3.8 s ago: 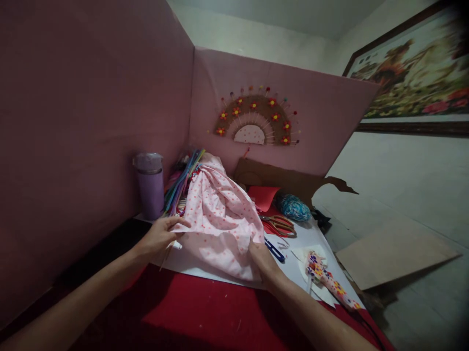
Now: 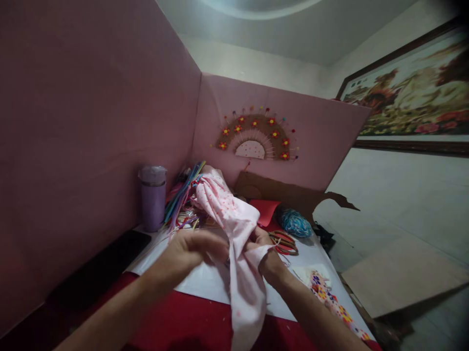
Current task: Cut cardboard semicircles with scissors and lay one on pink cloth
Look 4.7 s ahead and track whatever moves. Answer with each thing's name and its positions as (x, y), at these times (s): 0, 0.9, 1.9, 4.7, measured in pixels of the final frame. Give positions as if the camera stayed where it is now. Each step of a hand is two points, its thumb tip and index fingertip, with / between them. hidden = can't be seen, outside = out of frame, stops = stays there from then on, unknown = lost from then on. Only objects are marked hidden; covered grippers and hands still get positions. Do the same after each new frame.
pink dotted cloth: (238, 234) (213, 248) (203, 236) (209, 252)
left hand: (217, 260)/(230, 256) (177, 208)/(178, 209) unknown
right hand: (234, 239)/(228, 235) (258, 257)/(260, 257) (246, 265)/(244, 268) (241, 287)/(238, 286)

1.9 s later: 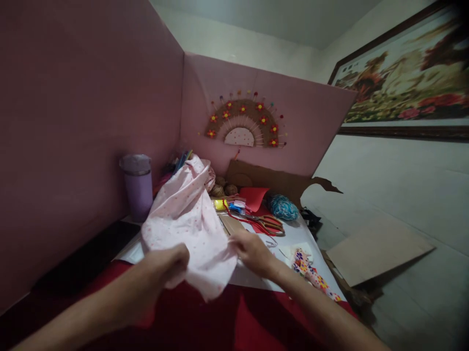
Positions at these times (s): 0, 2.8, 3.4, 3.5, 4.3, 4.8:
pink dotted cloth: (191, 222) (198, 237) (190, 243) (189, 240) (195, 236) (192, 226)
right hand: (233, 246)/(231, 248) (229, 266)/(227, 266) (233, 279)/(224, 275) (233, 279)/(225, 275) (225, 205)/(222, 204) (238, 257)/(233, 252)

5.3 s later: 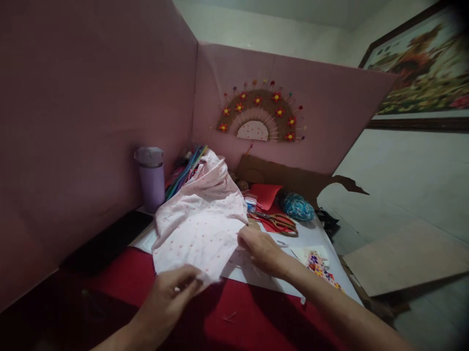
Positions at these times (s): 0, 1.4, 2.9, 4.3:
pink dotted cloth: (202, 219) (199, 211) (198, 212) (201, 208)
left hand: (199, 278)/(203, 288) (167, 245)/(171, 233) (161, 225)/(166, 217) (179, 215)/(181, 206)
right hand: (249, 246)/(242, 246) (217, 226)/(210, 219) (215, 212)/(211, 210) (185, 236)/(179, 232)

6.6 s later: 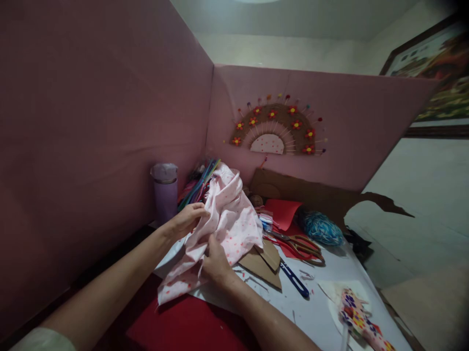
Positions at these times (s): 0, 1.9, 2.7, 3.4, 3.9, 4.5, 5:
pink dotted cloth: (222, 224) (217, 222) (211, 220) (210, 218) (207, 221) stops
left hand: (212, 216)/(204, 215) (195, 226)/(203, 223) (153, 277)/(164, 268) (168, 284)/(168, 296) (144, 275)/(164, 269) (171, 287)/(188, 273) (180, 294)/(187, 280)
right hand: (199, 255)/(198, 243) (199, 257)/(189, 254) (183, 234)/(178, 235) (176, 226)/(173, 227) (183, 275)/(175, 273) (236, 250)/(236, 247) (228, 230)/(228, 235)

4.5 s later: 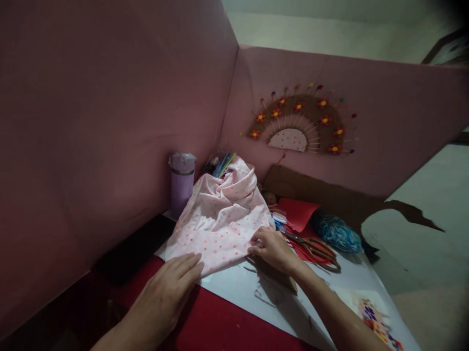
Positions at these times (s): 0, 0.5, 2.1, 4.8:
pink dotted cloth: (220, 219) (219, 217) (216, 217) (235, 216)
brown cardboard semicircle: (277, 275) (277, 275) (277, 275) (279, 262)
left hand: (188, 280)/(205, 267) (196, 287)/(203, 274) (215, 285)/(227, 256) (226, 262)/(223, 263)
right hand: (250, 247)/(250, 244) (242, 226)/(241, 231) (247, 198)/(257, 184) (298, 281)/(290, 279)

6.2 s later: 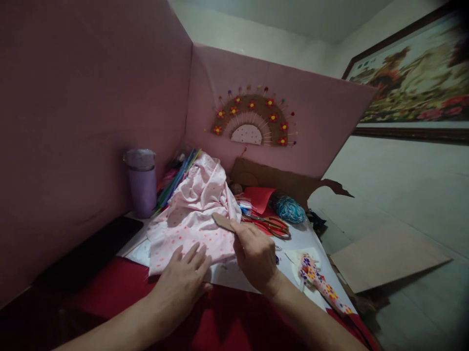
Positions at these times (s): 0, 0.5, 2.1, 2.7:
brown cardboard semicircle: (225, 223) (204, 255) (245, 230) (236, 238)
left hand: (206, 279)/(215, 260) (163, 244)/(167, 240) (218, 261)/(218, 257) (217, 273)/(222, 250)
right hand: (239, 236)/(229, 222) (211, 261)/(205, 255) (254, 229)/(251, 226) (237, 228)/(237, 227)

